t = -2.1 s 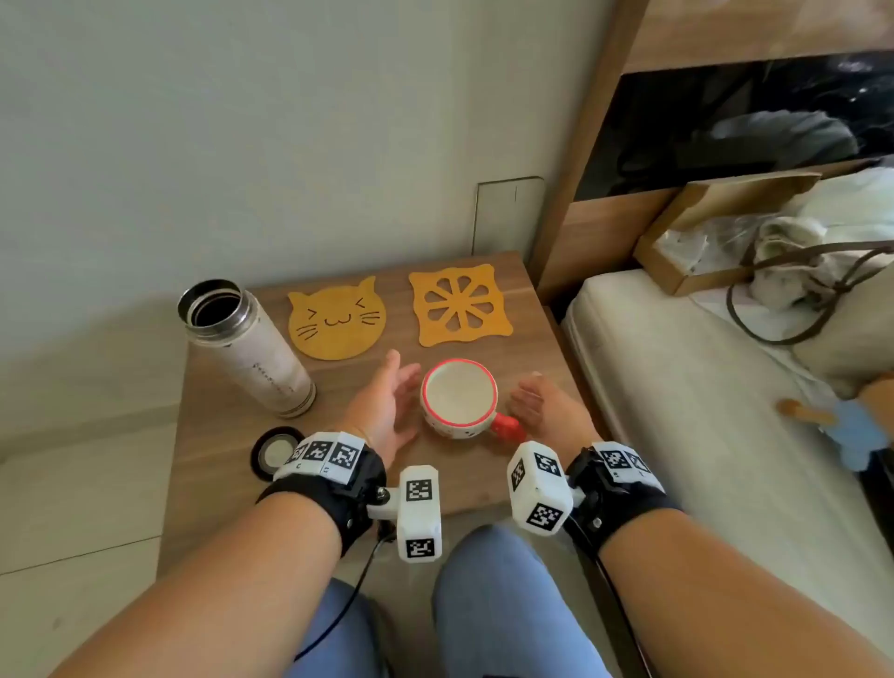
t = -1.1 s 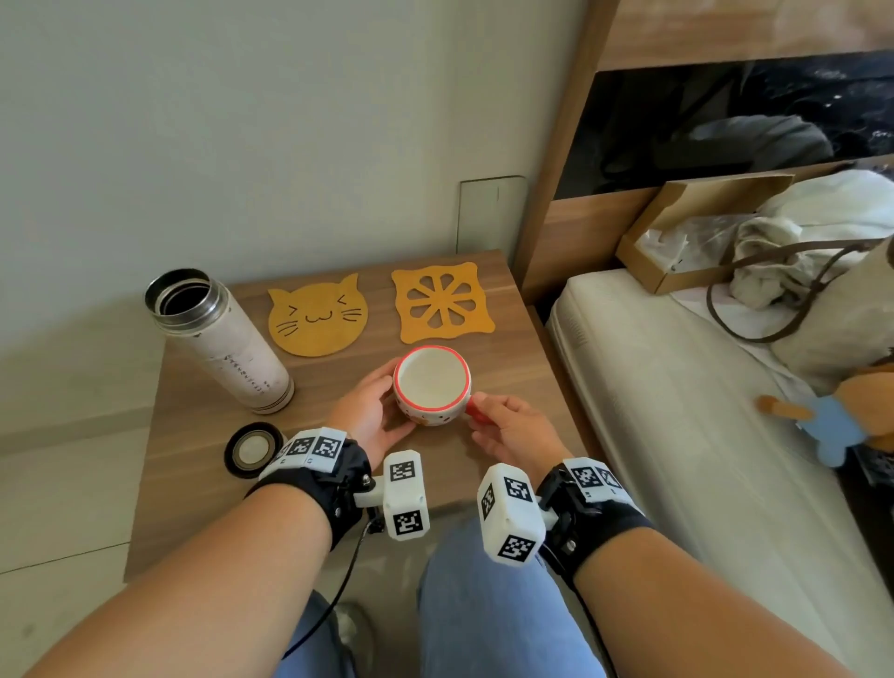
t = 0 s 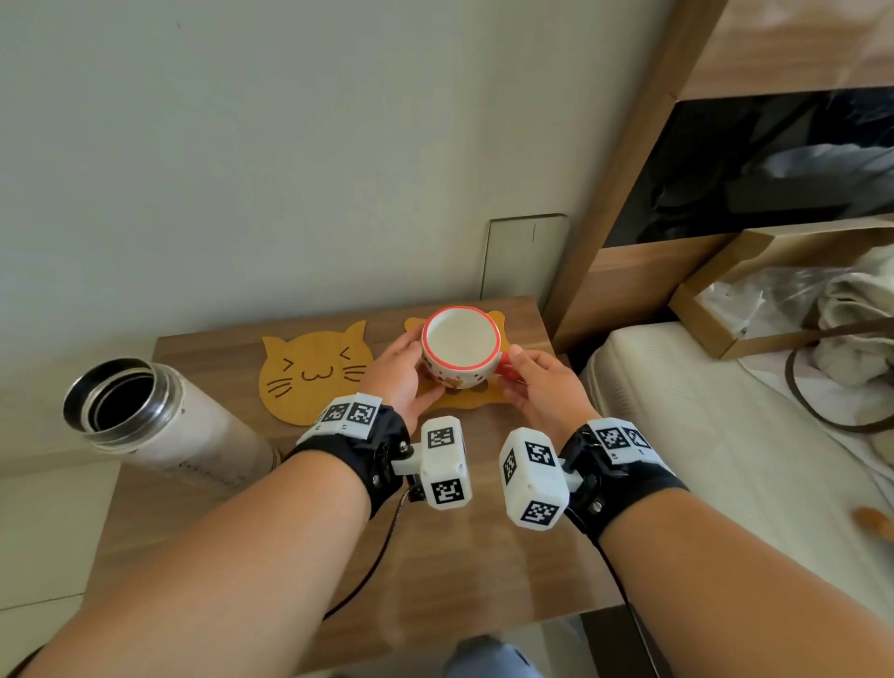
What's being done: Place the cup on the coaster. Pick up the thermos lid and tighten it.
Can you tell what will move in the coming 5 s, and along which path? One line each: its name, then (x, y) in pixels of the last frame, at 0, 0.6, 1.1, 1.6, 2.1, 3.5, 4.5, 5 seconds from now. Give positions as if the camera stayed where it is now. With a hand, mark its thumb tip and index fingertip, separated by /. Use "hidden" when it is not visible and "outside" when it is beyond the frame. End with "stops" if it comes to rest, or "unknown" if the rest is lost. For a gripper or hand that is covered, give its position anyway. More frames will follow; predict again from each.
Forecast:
cream thermos bottle: (179, 424) (179, 424) (179, 424) (179, 424) (179, 424) (179, 424) (190, 447) (201, 448)
round thermos lid: (216, 556) (216, 556) (216, 556) (216, 556) (216, 556) (206, 556) (139, 351) (88, 366)
left hand: (421, 345)/(428, 321) (416, 350)/(423, 330) (386, 400)/(400, 381) (275, 478)/(290, 462) (139, 549)/(160, 523) (106, 520)/(193, 540) (163, 449)/(102, 366) (179, 442)/(144, 375)
right hand: (511, 348)/(501, 358) (515, 343)/(510, 344) (503, 390)/(510, 395) (378, 463)/(379, 469) (274, 532)/(278, 541) (208, 564)/(209, 519) (95, 335)/(131, 293) (25, 410)/(44, 326)

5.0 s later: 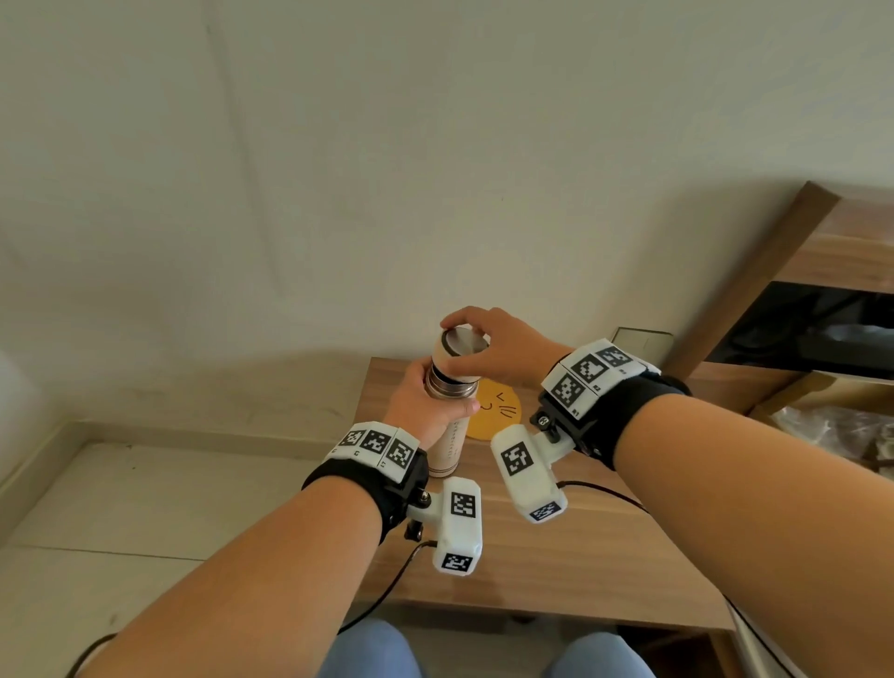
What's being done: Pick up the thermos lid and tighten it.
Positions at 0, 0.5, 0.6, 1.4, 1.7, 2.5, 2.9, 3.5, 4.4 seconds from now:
round thermos lid: (461, 350) (450, 359) (449, 359) (447, 363) stops
left hand: (476, 404)/(443, 367) (472, 403)/(446, 376) (473, 402)/(445, 376) (461, 407)/(442, 374) stops
right hand: (443, 361)/(441, 326) (430, 378)/(431, 337) (426, 378)/(434, 336) (439, 376)/(434, 334) (429, 371)/(453, 340) (428, 383)/(461, 355) (475, 375)/(422, 346) (423, 379)/(469, 359) (450, 376)/(457, 350)

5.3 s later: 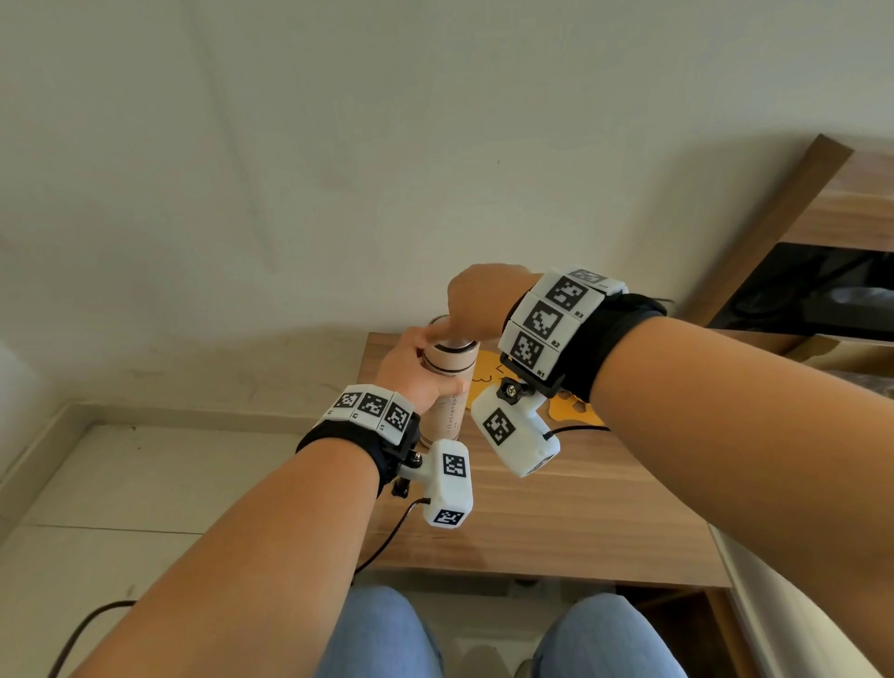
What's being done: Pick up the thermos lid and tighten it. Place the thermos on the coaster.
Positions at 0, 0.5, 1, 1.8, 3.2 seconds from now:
cream thermos bottle: (446, 396) (446, 396) (445, 399) (445, 392) (490, 337)
round thermos lid: (447, 338) (444, 337) (443, 340) (452, 340) (497, 286)
left hand: (460, 384)/(440, 339) (458, 383)/(439, 348) (461, 386)/(439, 355) (470, 393)/(445, 338) (499, 338)/(483, 312)
right hand: (422, 331)/(475, 325) (439, 366)/(434, 302) (417, 339)/(467, 334) (441, 384)/(461, 349) (494, 341)/(495, 317)

